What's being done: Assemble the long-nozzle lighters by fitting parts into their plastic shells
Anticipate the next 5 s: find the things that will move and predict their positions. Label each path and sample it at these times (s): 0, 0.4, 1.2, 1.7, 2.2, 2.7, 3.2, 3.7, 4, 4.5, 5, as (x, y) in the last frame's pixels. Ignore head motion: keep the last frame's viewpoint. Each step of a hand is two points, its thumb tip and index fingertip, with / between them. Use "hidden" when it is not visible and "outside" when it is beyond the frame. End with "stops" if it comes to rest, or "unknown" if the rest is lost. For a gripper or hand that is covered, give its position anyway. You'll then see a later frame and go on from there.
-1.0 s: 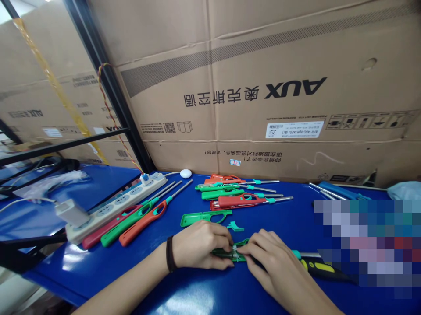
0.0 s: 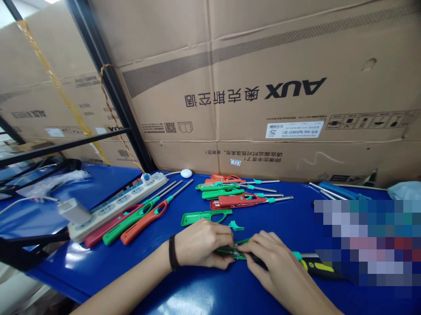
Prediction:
left hand: (231, 260)/(232, 253) (228, 255)/(229, 247) (243, 257)/(245, 250) (243, 255)/(246, 253) (242, 256)/(242, 258) (237, 255)/(238, 262) (236, 256)/(244, 254) (241, 260)/(245, 254) (241, 260)/(245, 254) (238, 262)/(243, 255) (243, 263)/(242, 255)
right hand: (250, 252)/(239, 257) (255, 252)/(250, 251) (261, 251)/(256, 255) (257, 252)/(255, 254) (263, 259)/(257, 266) (257, 252)/(258, 254) (257, 255)/(252, 258) (254, 251)/(255, 257) (254, 246)/(254, 255) (253, 250)/(254, 257) (253, 251)/(254, 258)

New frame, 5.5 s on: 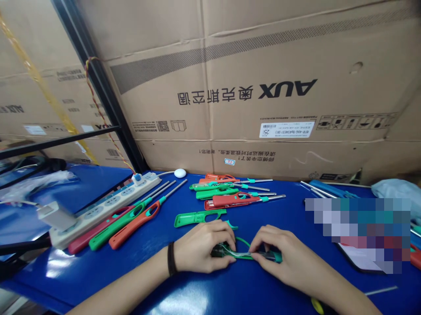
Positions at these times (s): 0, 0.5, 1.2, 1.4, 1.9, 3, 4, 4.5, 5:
left hand: (234, 262)/(237, 253) (236, 262)/(232, 258) (238, 263)/(235, 253) (237, 261)/(234, 254) (238, 262)/(233, 258) (235, 257)/(234, 259) (235, 256)/(231, 261) (233, 258)/(230, 262) (232, 252)/(230, 255)
right hand: (257, 253)/(252, 257) (260, 258)/(252, 261) (258, 257)/(252, 262) (258, 259)/(252, 263) (255, 260)/(246, 261) (250, 257)/(243, 261) (253, 262)/(249, 270) (254, 262)/(249, 268) (261, 254)/(250, 249)

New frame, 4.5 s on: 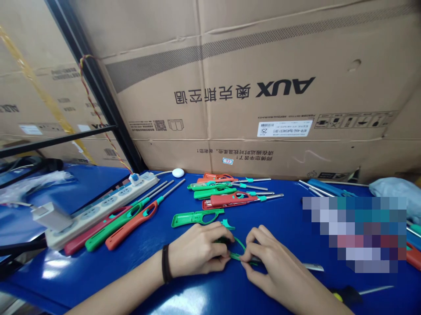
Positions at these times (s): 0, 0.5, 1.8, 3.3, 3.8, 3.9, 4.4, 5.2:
small teal trigger piece: (227, 225) (227, 225) (227, 225) (227, 225) (227, 225) (226, 226) (232, 226) (233, 240)
left hand: (230, 258)/(227, 261) (229, 252)/(227, 255) (228, 252)/(227, 255) (229, 253)/(227, 256) (230, 256)/(229, 255) (228, 255)/(230, 255) (226, 257)/(223, 240) (228, 258)/(230, 248)
right hand: (252, 262)/(246, 267) (258, 253)/(247, 248) (260, 250)/(253, 252) (265, 261)/(247, 255) (240, 231)/(237, 227) (236, 231)/(235, 230) (247, 230)/(248, 236) (247, 241)/(246, 248)

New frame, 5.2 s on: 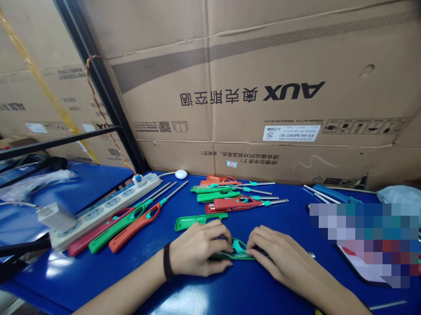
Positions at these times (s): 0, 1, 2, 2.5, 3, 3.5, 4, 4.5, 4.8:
left hand: (233, 265)/(234, 255) (232, 261)/(235, 258) (233, 262)/(233, 261) (234, 259)/(235, 262) (235, 260)/(236, 261) (236, 260)/(234, 260) (236, 262)/(238, 253) (241, 273)/(240, 245) (230, 275)/(236, 243)
right hand: (252, 248)/(251, 255) (253, 252)/(252, 258) (254, 252)/(251, 260) (250, 253)/(249, 260) (251, 253)/(246, 261) (258, 262)/(240, 263) (250, 255)/(244, 263) (252, 263)/(236, 260) (263, 261)/(259, 242)

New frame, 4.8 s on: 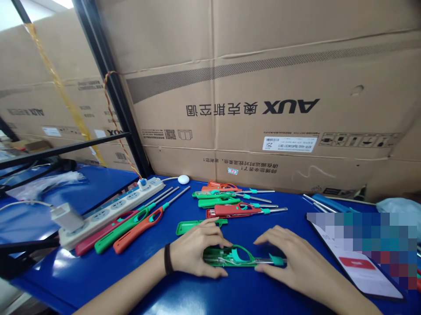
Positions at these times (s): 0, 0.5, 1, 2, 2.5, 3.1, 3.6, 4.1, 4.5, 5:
green long-nozzle lighter body: (241, 260) (241, 255) (240, 253) (247, 259) (247, 265) stops
green plastic shell cover: (198, 224) (198, 224) (203, 226) (238, 248) (239, 257) (236, 260) stops
left hand: (228, 281)/(235, 249) (228, 265)/(231, 244) (203, 233)/(203, 220) (236, 260)/(233, 240) (238, 277)/(237, 249) (218, 280)/(220, 252) (215, 276)/(220, 250) (218, 277)/(219, 249) stops
right hand: (261, 269)/(257, 250) (276, 270)/(279, 268) (279, 273)/(280, 267) (262, 259)/(258, 257) (269, 274)/(266, 270) (272, 274)/(268, 273) (272, 276)/(269, 271) (275, 276)/(272, 271) (276, 278)/(273, 273) (277, 279)/(274, 277)

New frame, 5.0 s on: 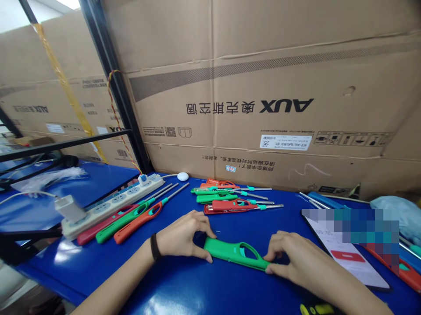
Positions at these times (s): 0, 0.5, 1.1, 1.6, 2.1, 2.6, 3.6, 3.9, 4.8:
green long-nozzle lighter body: (241, 258) (240, 260) (239, 250) (239, 251) (239, 247) (240, 250) (242, 253) (241, 245) (240, 248)
green plastic shell cover: (234, 251) (233, 253) (232, 243) (233, 245) (234, 241) (234, 244) (237, 248) (235, 239) (234, 244)
left hand: (215, 266)/(217, 242) (215, 264)/(217, 241) (214, 254)/(216, 242) (233, 256)/(230, 247) (232, 253)/(232, 241) (231, 256)/(228, 246) (237, 261)/(223, 253) (232, 249)/(221, 243) (235, 255)/(233, 245)
right hand: (270, 269)/(267, 267) (270, 274)/(271, 277) (249, 257)/(239, 247) (246, 256)/(235, 247) (250, 253)/(239, 245) (245, 254)/(240, 249) (247, 269)/(238, 235) (257, 249)/(255, 246) (252, 251)/(252, 249)

